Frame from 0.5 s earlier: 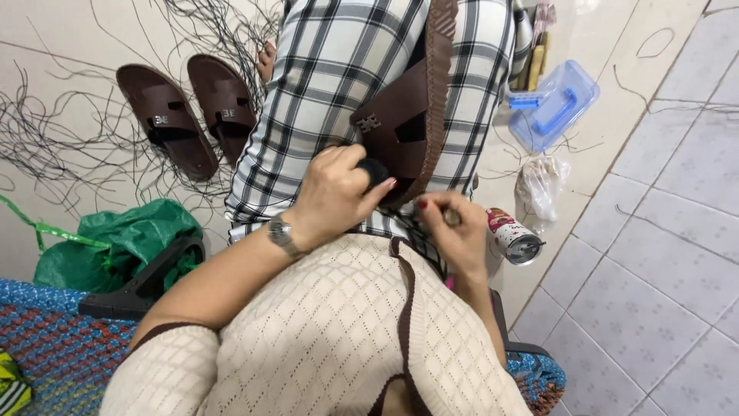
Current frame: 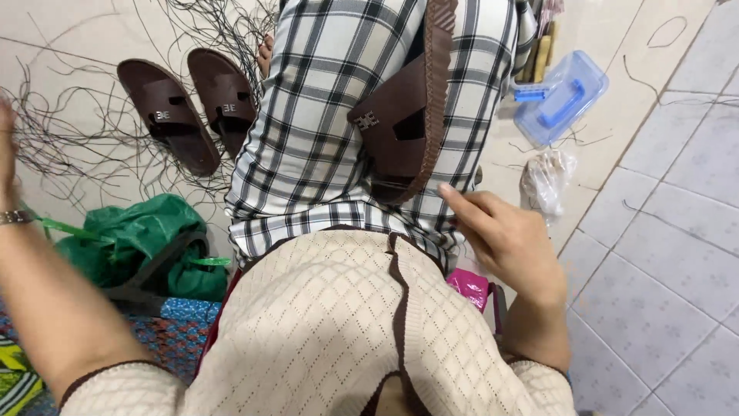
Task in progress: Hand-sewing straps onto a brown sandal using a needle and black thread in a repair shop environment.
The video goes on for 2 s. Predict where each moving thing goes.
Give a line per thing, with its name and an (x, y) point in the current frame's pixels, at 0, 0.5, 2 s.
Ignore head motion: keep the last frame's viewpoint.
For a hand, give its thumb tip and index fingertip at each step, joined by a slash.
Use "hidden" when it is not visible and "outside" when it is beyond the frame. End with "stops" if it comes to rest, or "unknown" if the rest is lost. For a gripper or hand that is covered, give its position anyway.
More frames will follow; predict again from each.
wooden-handled sewing awl: (453, 205) (460, 199) (430, 194)
black sewing thread: (375, 183) (405, 187) (393, 185)
left hand: (16, 99)/(8, 81) (401, 214)/(370, 183) (374, 215)/(376, 203)
right hand: (459, 223)/(445, 194) (475, 213)/(431, 180) (436, 200)/(432, 193)

